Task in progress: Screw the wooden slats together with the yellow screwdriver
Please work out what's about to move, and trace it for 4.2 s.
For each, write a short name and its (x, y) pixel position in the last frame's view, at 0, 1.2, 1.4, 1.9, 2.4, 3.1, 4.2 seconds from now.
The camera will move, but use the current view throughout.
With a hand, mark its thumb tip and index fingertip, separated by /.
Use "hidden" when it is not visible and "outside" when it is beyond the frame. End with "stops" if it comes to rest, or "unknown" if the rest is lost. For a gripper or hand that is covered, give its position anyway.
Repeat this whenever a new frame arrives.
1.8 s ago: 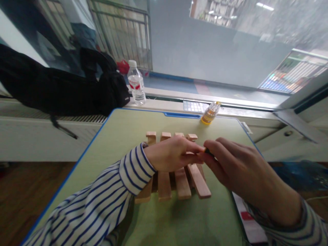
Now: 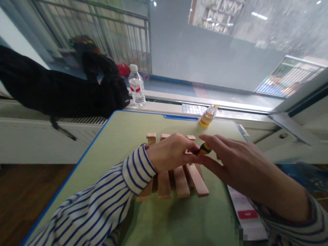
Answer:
right hand: (202, 158)/(200, 146) (203, 157)/(203, 151) (209, 162)/(200, 151) (201, 159)/(202, 153) (200, 160)/(199, 148) (203, 159)/(199, 148) (206, 160)/(201, 153)

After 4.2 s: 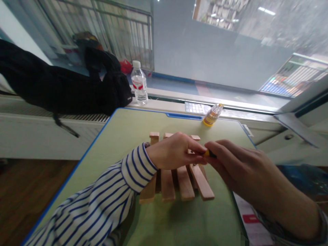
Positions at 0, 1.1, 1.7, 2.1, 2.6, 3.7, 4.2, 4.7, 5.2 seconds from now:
yellow and black screwdriver: (208, 153) (209, 154) (213, 149) (211, 153) (213, 154) (210, 154) (211, 149) (210, 155) (212, 149)
right hand: (212, 162)/(207, 154) (228, 156)/(210, 153) (214, 158)/(219, 160) (218, 163)/(208, 147) (212, 164)/(214, 159) (216, 162)/(205, 148) (209, 158)/(213, 155) (218, 164)/(212, 157) (209, 156)/(216, 156)

